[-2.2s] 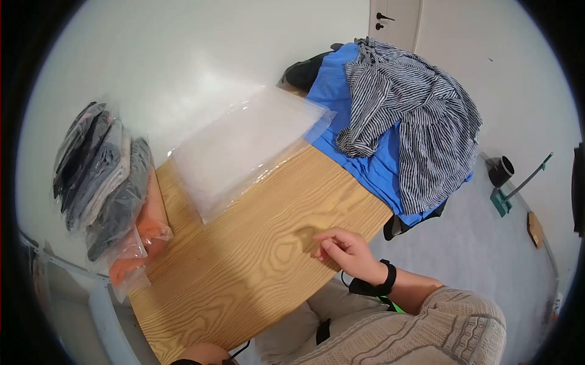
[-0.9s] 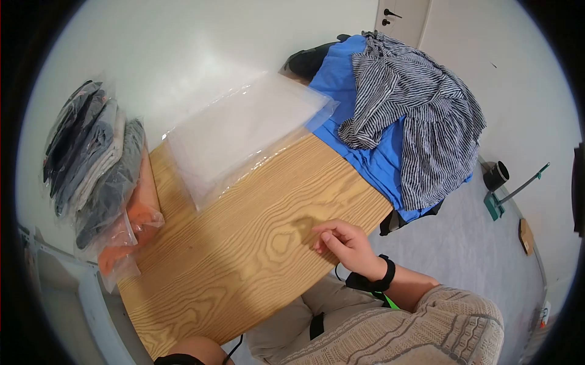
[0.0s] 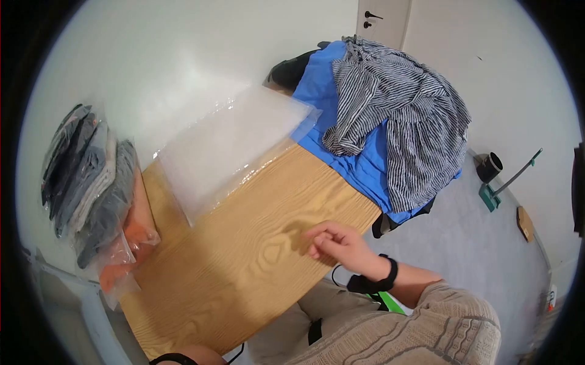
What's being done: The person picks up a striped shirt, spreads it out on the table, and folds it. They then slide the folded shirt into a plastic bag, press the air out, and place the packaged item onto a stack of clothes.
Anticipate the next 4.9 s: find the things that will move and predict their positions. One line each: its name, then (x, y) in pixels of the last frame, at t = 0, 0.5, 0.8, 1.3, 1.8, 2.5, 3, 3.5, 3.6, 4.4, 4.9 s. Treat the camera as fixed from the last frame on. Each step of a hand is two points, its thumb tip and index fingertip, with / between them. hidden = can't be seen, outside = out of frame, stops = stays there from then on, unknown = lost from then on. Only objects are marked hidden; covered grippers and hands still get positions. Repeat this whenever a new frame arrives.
black and white striped shirt: (407, 111) (415, 100) (418, 104) (361, 220) (325, 257) (356, 263) (371, 246) (378, 266) (369, 256) (320, 271) (391, 240)

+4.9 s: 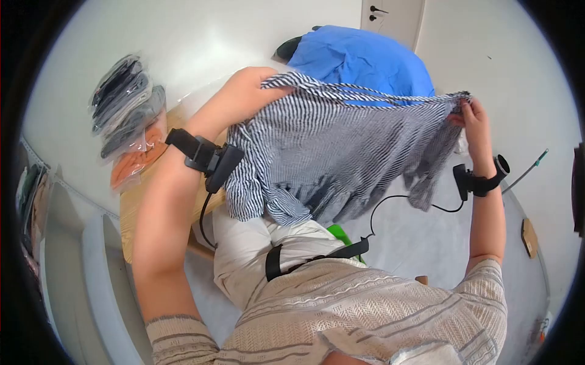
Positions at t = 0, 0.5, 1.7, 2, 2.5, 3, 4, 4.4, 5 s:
black and white striped shirt: (338, 153) (396, 150) (395, 160) (400, 161) (381, 161) (357, 165) (377, 158) (398, 145) (405, 142)
left hand: (288, 90)/(284, 86) (320, 69)/(320, 71) (347, 65)/(349, 73) (345, 64)/(347, 71) (356, 85)/(361, 96) (361, 95)/(364, 107) (379, 84)/(382, 94) (386, 122)/(371, 107) (351, 133)/(351, 131)
right hand: (461, 101)/(454, 99) (507, 104)/(502, 99) (506, 116)/(500, 118) (499, 118)/(499, 128) (431, 94)/(420, 94) (373, 97)/(357, 97) (387, 102)/(374, 100) (408, 64)/(399, 63) (440, 64)/(429, 61)

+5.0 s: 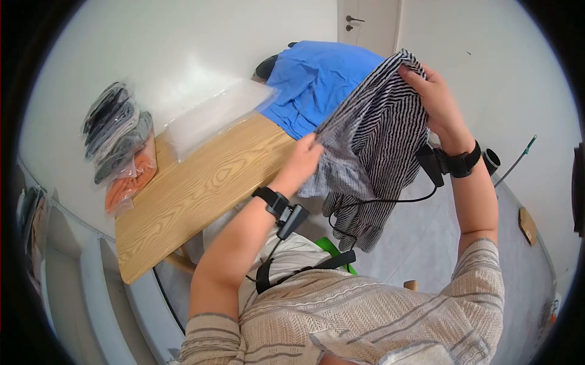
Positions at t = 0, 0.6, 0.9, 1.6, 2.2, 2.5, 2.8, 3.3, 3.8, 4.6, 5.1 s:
black and white striped shirt: (375, 151) (372, 143) (367, 139) (368, 156) (346, 135) (217, 85) (138, 156) (90, 234) (75, 162) (236, 139) (222, 172)
left hand: (323, 148)/(324, 145) (280, 136)/(278, 127) (256, 123)/(263, 112) (261, 136)/(264, 129) (235, 125)/(231, 110) unknown
right hand: (401, 69)/(390, 67) (424, 76)/(412, 70) (436, 78)/(423, 74) (407, 71)/(396, 73) (399, 44)/(387, 47) outside unknown

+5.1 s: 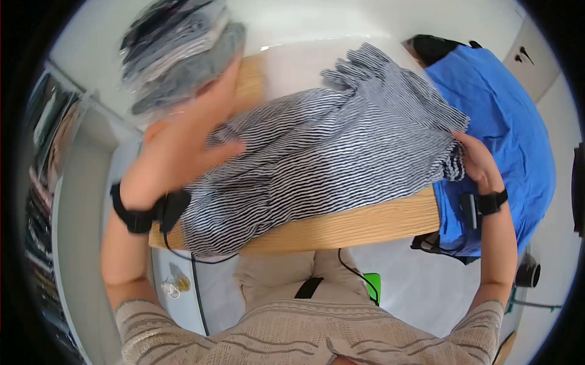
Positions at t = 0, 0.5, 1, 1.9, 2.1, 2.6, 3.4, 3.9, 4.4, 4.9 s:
black and white striped shirt: (320, 160) (288, 175) (306, 186) (315, 171) (309, 174) (292, 181) (306, 164) (339, 163) (345, 163) (346, 164)
left hand: (235, 151)/(252, 103) (205, 259)/(206, 244) (232, 203)/(240, 176) (223, 183)/(226, 154) (207, 177)/(207, 154) (176, 180)/(171, 157) (221, 250)/(221, 213) (348, 105)/(337, 110) (356, 101)/(363, 100) (353, 86)/(356, 93)
right hand: (454, 133)/(444, 134) (471, 138)/(467, 135) (390, 222)/(396, 202) (393, 214)/(395, 204) (403, 216)/(404, 209) (377, 254)/(376, 239) (385, 80)/(397, 77) (397, 95)/(394, 96) (408, 96)/(399, 89) (408, 98)/(388, 79)

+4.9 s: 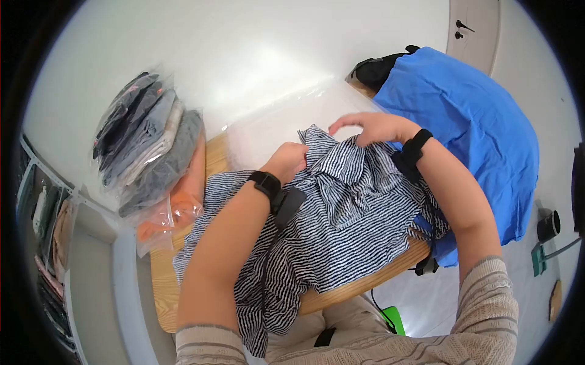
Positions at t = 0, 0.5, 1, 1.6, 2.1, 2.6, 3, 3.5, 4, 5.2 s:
black and white striped shirt: (320, 224) (321, 225) (307, 233) (259, 273) (241, 284) (231, 287) (251, 258) (236, 262) (230, 259) (249, 262)
left hand: (307, 147)/(312, 152) (318, 138)/(317, 137) (264, 268)/(275, 243) (212, 326)/(188, 301) (214, 336)/(214, 326) (175, 332)/(172, 320) (184, 315)/(167, 297) (232, 301)/(222, 282) stops
right hand: (357, 143)/(333, 132) (378, 135)/(367, 130) (363, 186)/(347, 168) (378, 243)/(366, 218) (301, 314)/(273, 302) (302, 300)/(294, 295) (292, 276)/(297, 277) (240, 205)/(249, 189) (204, 192)/(208, 190) (235, 294)/(221, 279)

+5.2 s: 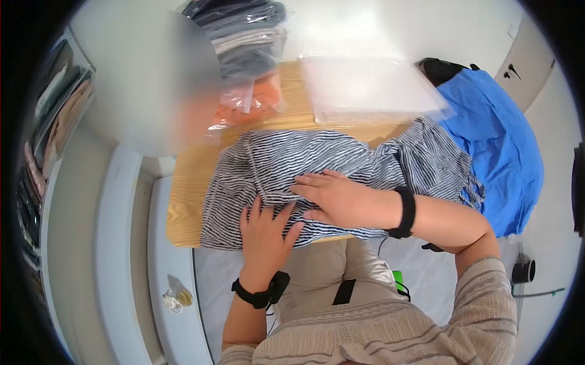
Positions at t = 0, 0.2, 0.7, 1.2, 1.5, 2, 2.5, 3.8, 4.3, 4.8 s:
black and white striped shirt: (343, 178) (344, 184) (355, 185) (351, 185) (351, 185) (353, 185) (391, 181) (375, 184) (370, 192) (372, 179)
left hand: (299, 225)/(288, 204) (296, 225)/(266, 197) (279, 220)/(271, 195) (272, 219)/(268, 194) (264, 222)/(261, 193) (233, 192)/(232, 184) (344, 184)/(339, 170) (334, 234)/(357, 209) (332, 235)/(353, 213) (323, 212)/(335, 183)
right hand: (310, 214)/(295, 194) (377, 220)/(365, 187) (436, 190)/(436, 174) (409, 214)/(412, 186) (292, 223)/(281, 201) (291, 224)/(281, 199) (291, 229)/(280, 202) (357, 101)/(354, 94) (299, 121)/(299, 118) (366, 206)/(365, 203)

